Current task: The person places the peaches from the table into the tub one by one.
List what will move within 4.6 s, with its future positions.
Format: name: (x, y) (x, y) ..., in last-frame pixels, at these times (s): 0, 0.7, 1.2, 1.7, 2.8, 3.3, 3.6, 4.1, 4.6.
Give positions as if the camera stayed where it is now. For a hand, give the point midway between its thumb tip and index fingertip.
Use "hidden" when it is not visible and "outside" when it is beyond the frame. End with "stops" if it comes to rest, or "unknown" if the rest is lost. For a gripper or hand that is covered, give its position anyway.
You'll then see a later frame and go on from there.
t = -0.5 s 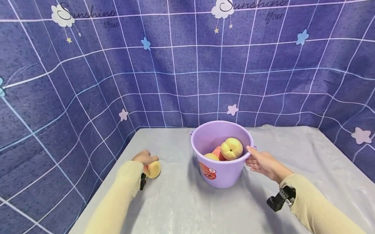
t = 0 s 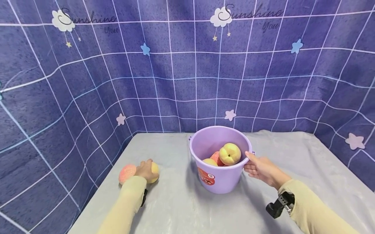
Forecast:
yellow peach with a pink blush: (151, 173) (152, 173) (151, 172) (151, 172) (150, 166) (151, 163) (154, 160) (157, 155) (156, 148)
left hand: (150, 168) (151, 167) (150, 168) (151, 169) (150, 163) (151, 160) (155, 156) (157, 152) (156, 145)

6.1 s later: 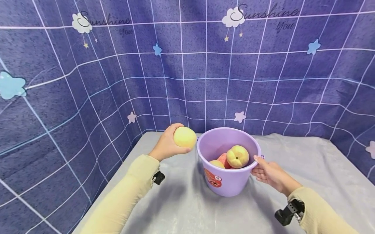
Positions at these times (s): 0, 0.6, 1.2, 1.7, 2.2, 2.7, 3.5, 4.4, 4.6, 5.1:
yellow peach with a pink blush: (185, 139) (193, 136) (201, 134) (205, 135) (207, 132) (211, 135) (214, 136) stops
left hand: (183, 138) (192, 135) (199, 131) (203, 132) (207, 129) (211, 130) (215, 135) stops

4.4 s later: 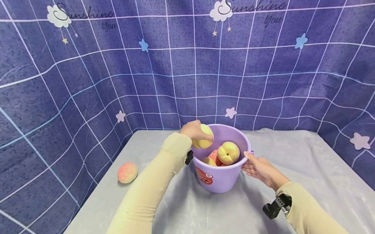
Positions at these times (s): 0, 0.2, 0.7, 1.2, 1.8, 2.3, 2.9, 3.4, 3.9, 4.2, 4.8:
yellow peach with a pink blush: (202, 136) (202, 136) (205, 136) (206, 150) stops
left hand: (202, 135) (202, 136) (205, 135) (204, 131) (195, 136) (188, 137) (178, 143) (166, 144) (150, 150) (142, 152) (133, 156)

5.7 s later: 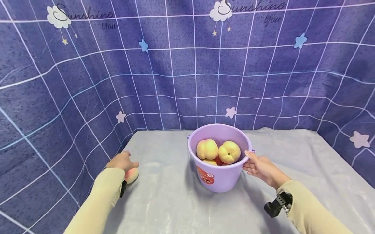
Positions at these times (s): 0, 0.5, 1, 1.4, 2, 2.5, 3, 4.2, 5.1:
pink and cream peach: (129, 174) (129, 173) (131, 172) (131, 171) (131, 171) (131, 171) (131, 170) (134, 167) (145, 157)
left hand: (129, 161) (126, 167) (129, 168) (131, 169) (132, 170) (131, 170) (131, 169) (137, 164) (150, 153)

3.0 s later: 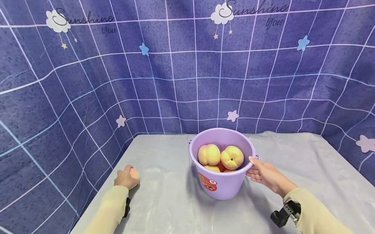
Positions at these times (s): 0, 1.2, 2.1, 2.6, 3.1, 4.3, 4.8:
pink and cream peach: (131, 177) (134, 172) (145, 162) (165, 152) (186, 143) (216, 144) (221, 146)
left hand: (131, 174) (137, 170) (150, 159) (167, 148) (189, 140) (218, 142) (224, 144)

